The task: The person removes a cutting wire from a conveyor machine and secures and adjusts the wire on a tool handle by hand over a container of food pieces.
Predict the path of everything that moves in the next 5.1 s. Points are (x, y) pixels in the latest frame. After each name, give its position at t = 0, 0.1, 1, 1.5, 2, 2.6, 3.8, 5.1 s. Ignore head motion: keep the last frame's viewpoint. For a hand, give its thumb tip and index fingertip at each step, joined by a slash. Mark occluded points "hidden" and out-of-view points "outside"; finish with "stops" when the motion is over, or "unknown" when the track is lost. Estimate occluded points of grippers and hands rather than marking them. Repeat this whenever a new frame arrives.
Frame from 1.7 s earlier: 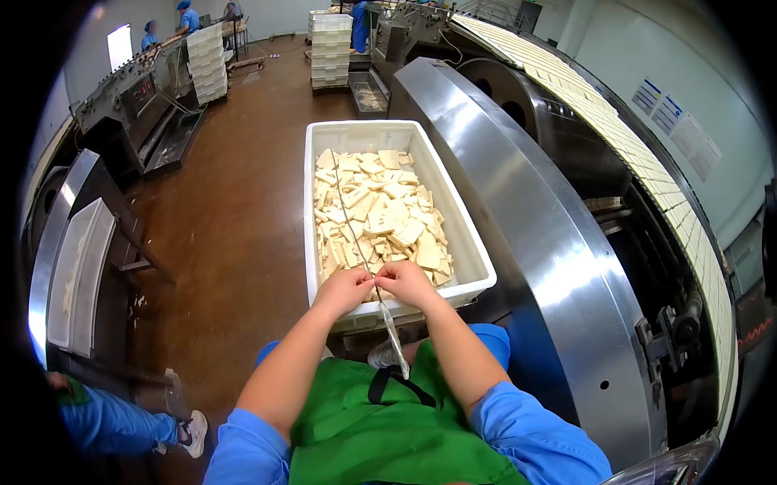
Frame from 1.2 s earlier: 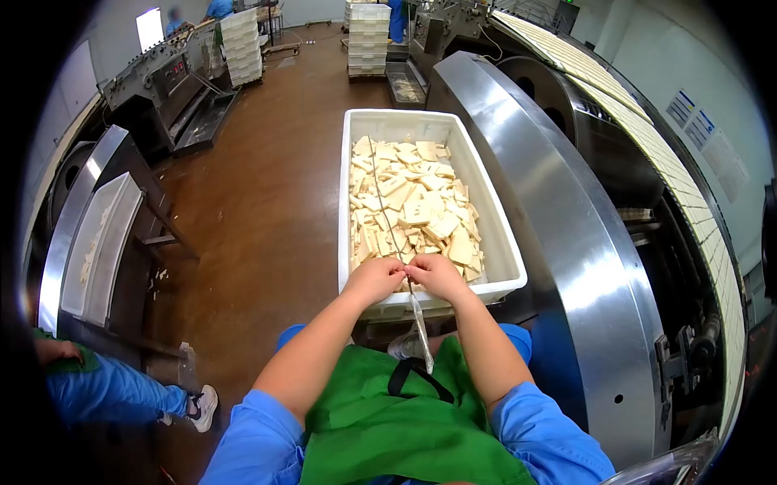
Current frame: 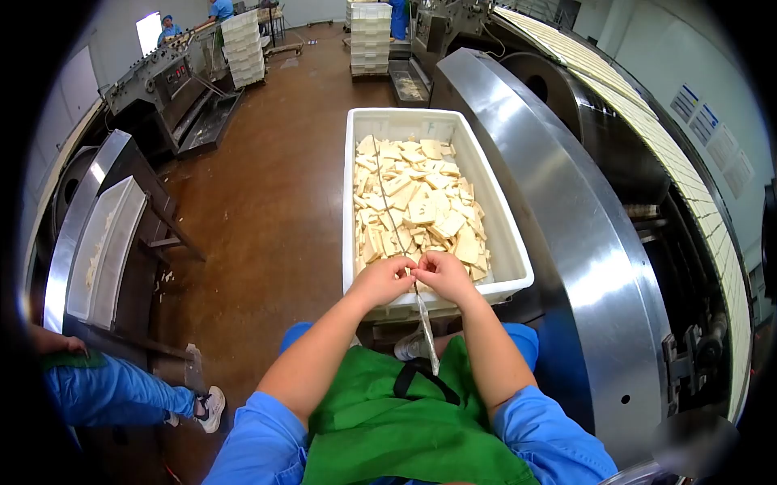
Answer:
right hand: (414, 273)/(423, 274) (414, 274)/(422, 273) (413, 278)/(420, 275) (413, 281)/(417, 275) (412, 276)/(416, 273) (414, 276)/(419, 274) (410, 276)/(416, 275) (407, 273)/(407, 283)

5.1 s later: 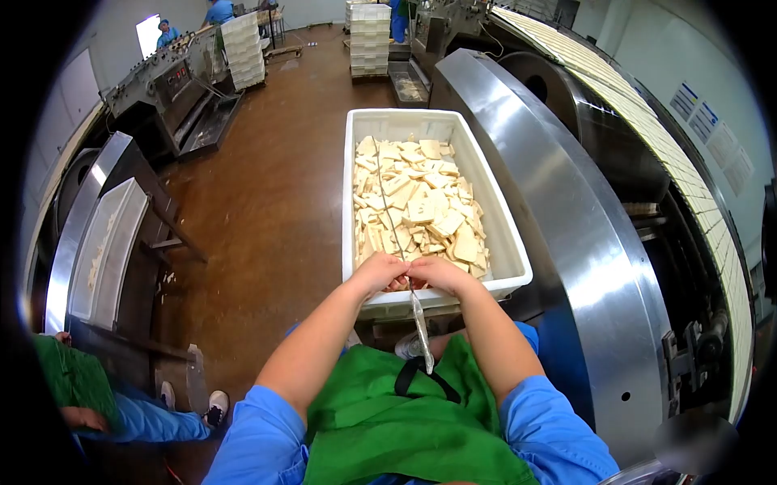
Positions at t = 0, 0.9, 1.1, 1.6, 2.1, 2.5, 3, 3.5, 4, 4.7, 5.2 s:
left hand: (408, 264)/(404, 278) (409, 267)/(405, 278) (408, 266)/(405, 276) (414, 268)/(416, 273) (414, 270)/(416, 273) (415, 274)/(417, 274) (414, 276)/(411, 275) (412, 275)/(410, 260) (416, 279)/(415, 275) stops
right hand: (406, 270)/(406, 281) (407, 272)/(409, 281) (408, 270)/(410, 275) (415, 264)/(418, 261) (419, 263)/(420, 263) (420, 261)/(422, 263) (418, 263)/(423, 269) (417, 270)/(422, 268) (415, 276)/(424, 272) (411, 265)/(417, 273) (411, 278)/(418, 276)

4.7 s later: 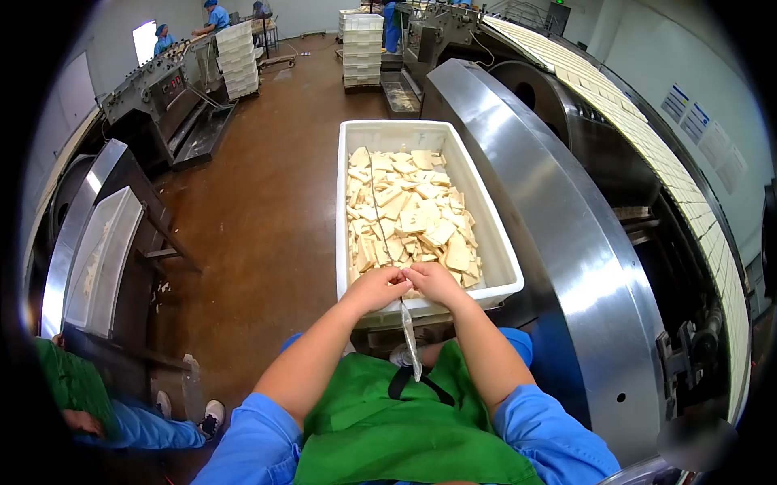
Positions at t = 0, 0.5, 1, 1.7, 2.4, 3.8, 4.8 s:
right hand: (404, 274)/(410, 282) (404, 287)/(411, 285) (405, 289)/(411, 285) (405, 288)/(409, 283) (406, 285)/(408, 281) (407, 287)/(411, 282) (408, 292)/(410, 288)

